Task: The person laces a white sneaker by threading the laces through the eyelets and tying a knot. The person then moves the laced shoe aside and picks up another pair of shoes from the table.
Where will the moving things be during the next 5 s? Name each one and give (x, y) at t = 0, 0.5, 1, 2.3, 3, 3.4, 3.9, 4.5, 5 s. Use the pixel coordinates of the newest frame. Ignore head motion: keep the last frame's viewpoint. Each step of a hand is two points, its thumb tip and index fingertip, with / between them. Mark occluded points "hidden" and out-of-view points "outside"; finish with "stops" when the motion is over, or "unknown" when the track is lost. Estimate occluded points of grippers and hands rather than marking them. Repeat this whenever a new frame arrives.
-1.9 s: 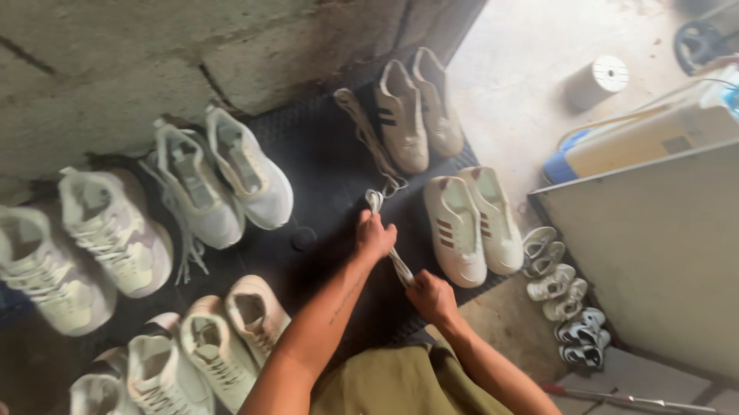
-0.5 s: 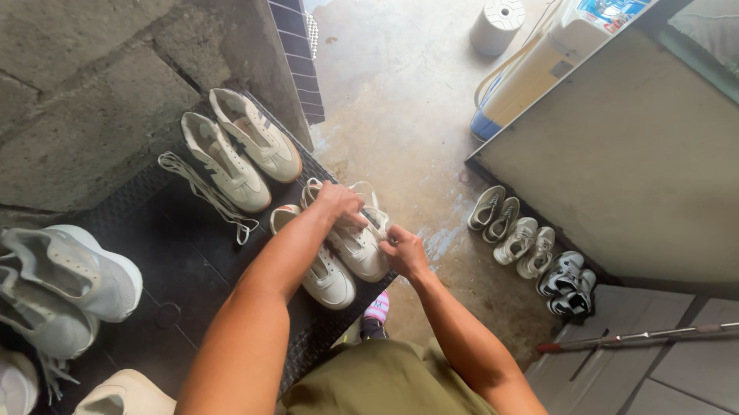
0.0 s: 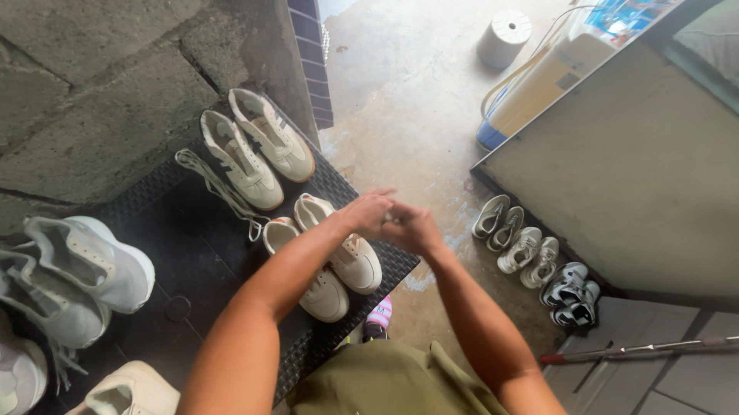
bundle of cream shoelaces: (390, 217) (376, 209) (357, 220) (367, 226) (367, 226) (367, 226) (367, 226) hidden hidden
bundle of beige shoelaces: (219, 189) (219, 189) (219, 189) (238, 183) (285, 154) (281, 140) (302, 142) stops
left hand: (388, 233)/(401, 212) (356, 181)/(353, 184) (331, 180)/(332, 176) (223, 146)/(233, 158) (259, 133)/(261, 143) (253, 120)/(250, 127) (269, 100)/(253, 88) (165, 249)/(140, 252) (165, 284)/(139, 288)
right hand: (386, 222)/(388, 221) (392, 233)/(397, 236) (388, 244)/(390, 229) (250, 192)/(257, 190) (298, 173)/(307, 160) (295, 162)/(303, 155) (325, 171)/(324, 153) (182, 236)/(163, 220) (127, 264)/(153, 243)

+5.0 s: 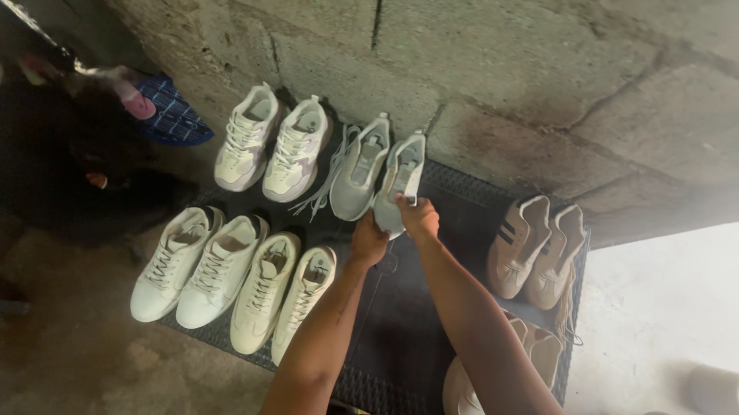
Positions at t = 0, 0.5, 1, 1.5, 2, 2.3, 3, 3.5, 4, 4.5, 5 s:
light gray mesh sneaker: (401, 184) (414, 226) (453, 304) (420, 328) (418, 322) stops
light gray shoelace: (326, 182) (326, 182) (326, 182) (326, 182) (326, 182) (342, 185) (298, 203) (231, 365) (314, 386) (414, 376) outside
light gray shoelace: (329, 184) (329, 184) (329, 184) (329, 184) (329, 184) (348, 177) (320, 166) (349, 209) stops
left hand: (389, 232)/(378, 213) (405, 278)/(395, 257) (434, 359)/(421, 327) (405, 388)/(390, 355) (327, 228)/(327, 225) (326, 211)/(328, 213) (313, 197)/(309, 192) outside outside (289, 292)/(292, 287) (442, 403)/(430, 398)
right hand: (397, 199)/(412, 204) (423, 238)/(426, 241) (456, 317)/(480, 293) (425, 340)/(459, 301) (336, 258)/(341, 235) (327, 253)/(330, 235) (319, 241)/(330, 210) (346, 220)/(346, 211) (547, 249)/(543, 241) (568, 315)/(563, 293) (519, 351)/(524, 323)

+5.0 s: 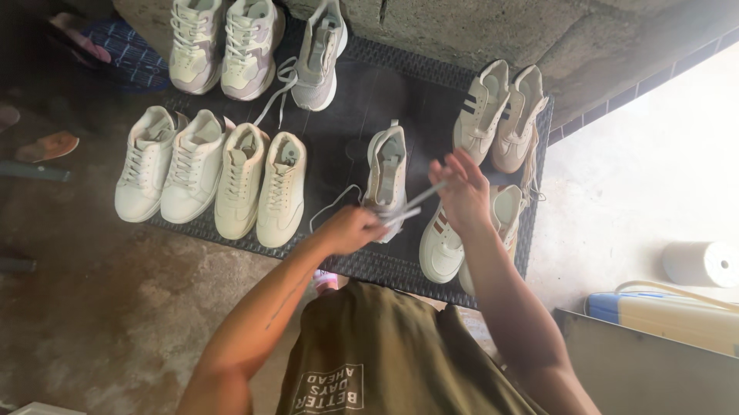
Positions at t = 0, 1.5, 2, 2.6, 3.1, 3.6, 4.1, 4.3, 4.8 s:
light gray mesh sneaker: (387, 181) (392, 193) (392, 189) (388, 189) (396, 190) stops
light gray shoelace: (398, 214) (387, 267) (388, 264) (380, 264) (343, 168) (364, 171) (383, 188) (388, 207) (423, 201)
left hand: (386, 230)/(379, 233) (391, 213)/(396, 205) (391, 210)/(394, 205) (392, 201)/(393, 194) (207, 106)/(208, 105) (313, 151)/(313, 152) (387, 152)/(382, 156) (451, 40)/(447, 51) (431, 182)/(433, 184)
right hand: (448, 172)/(454, 153) (405, 215)/(405, 210) (404, 209)/(406, 195) (396, 192)/(406, 193) (403, 192)/(415, 192) (418, 237)/(420, 227) (431, 252)/(416, 236) (470, 220)/(455, 188) (450, 177)/(450, 161)

